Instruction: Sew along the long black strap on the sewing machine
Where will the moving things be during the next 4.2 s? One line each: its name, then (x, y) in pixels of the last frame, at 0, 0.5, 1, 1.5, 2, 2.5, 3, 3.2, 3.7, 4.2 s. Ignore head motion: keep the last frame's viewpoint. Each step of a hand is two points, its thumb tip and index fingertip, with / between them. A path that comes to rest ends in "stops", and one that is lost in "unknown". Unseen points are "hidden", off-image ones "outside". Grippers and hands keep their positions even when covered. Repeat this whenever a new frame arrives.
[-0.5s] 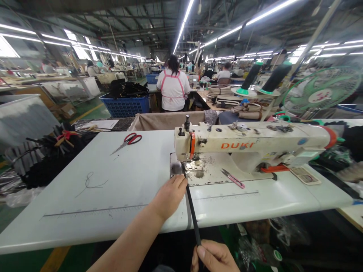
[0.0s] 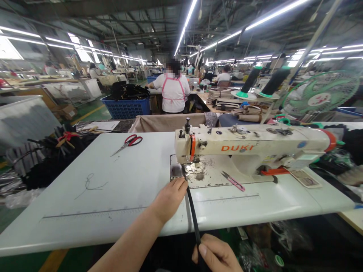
long black strap: (193, 212) (190, 205) (189, 207) (187, 214) (195, 209) (194, 211) (194, 212) (194, 211) (191, 208) (192, 215)
right hand: (199, 242)/(195, 259) (236, 149)/(242, 134) (236, 145)/(238, 138) (183, 249)/(184, 243) (197, 228)/(195, 245) (196, 235)/(193, 264) (198, 233)/(196, 266) (197, 233)/(195, 266) (189, 231)/(186, 232) (196, 236)/(192, 259)

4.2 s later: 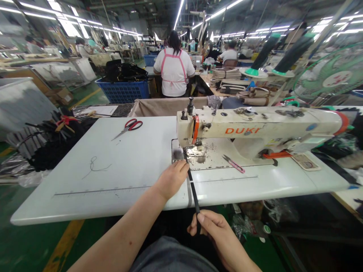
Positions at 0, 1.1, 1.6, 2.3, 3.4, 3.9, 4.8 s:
right hand: (197, 211)/(193, 228) (199, 228)/(197, 249) (198, 228)/(192, 234) (199, 238)/(195, 257) unknown

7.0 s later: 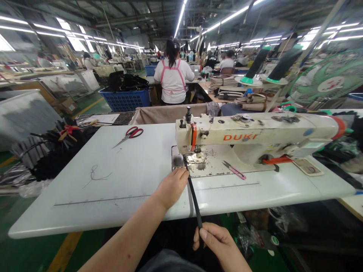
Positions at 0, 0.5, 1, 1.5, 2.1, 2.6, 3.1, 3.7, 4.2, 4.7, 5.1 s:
right hand: (198, 227)/(196, 246) (199, 229)/(196, 251) (198, 233)/(197, 250) (196, 221)/(193, 226) (198, 228)/(196, 248) (198, 229)/(197, 250) (198, 229)/(195, 249) (195, 225)/(192, 233) (198, 231)/(196, 250) (199, 233)/(197, 254) (198, 231)/(195, 254)

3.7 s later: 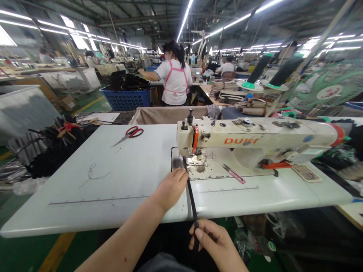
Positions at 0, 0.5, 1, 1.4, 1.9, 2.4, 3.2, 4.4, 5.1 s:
long black strap: (193, 202) (193, 205) (194, 206) (194, 205) (192, 205) (192, 198) (193, 200) (191, 193) (194, 203)
right hand: (193, 229)/(190, 237) (196, 235)/(194, 254) (197, 237)/(194, 259) (196, 235)/(193, 258) (191, 241)/(191, 246) (191, 234)/(193, 229) (195, 221)/(192, 243) (188, 217)/(188, 218) (198, 218)/(194, 234)

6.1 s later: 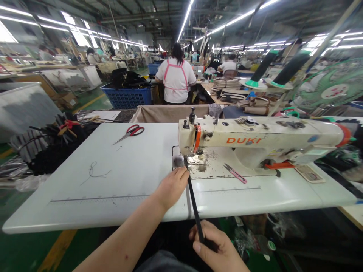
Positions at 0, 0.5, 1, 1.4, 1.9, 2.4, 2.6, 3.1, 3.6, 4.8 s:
right hand: (192, 240)/(193, 248) (196, 240)/(193, 260) (196, 241)/(194, 263) (197, 237)/(194, 259) (197, 243)/(196, 262) (195, 229)/(189, 230) (195, 233)/(191, 245) (196, 236)/(194, 257) (196, 234)/(193, 254) (196, 230)/(192, 242)

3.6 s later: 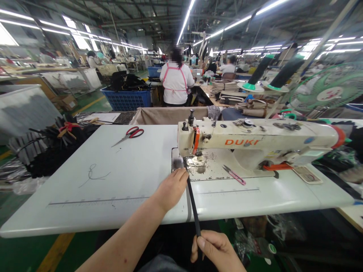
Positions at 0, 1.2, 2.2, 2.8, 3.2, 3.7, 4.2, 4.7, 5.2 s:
right hand: (196, 237)/(192, 257) (195, 232)/(191, 244) (195, 237)/(192, 258) (193, 244)/(193, 250) (194, 234)/(190, 249) (195, 236)/(191, 254) (195, 234)/(193, 253) (196, 238)/(194, 258) (193, 224)/(187, 227)

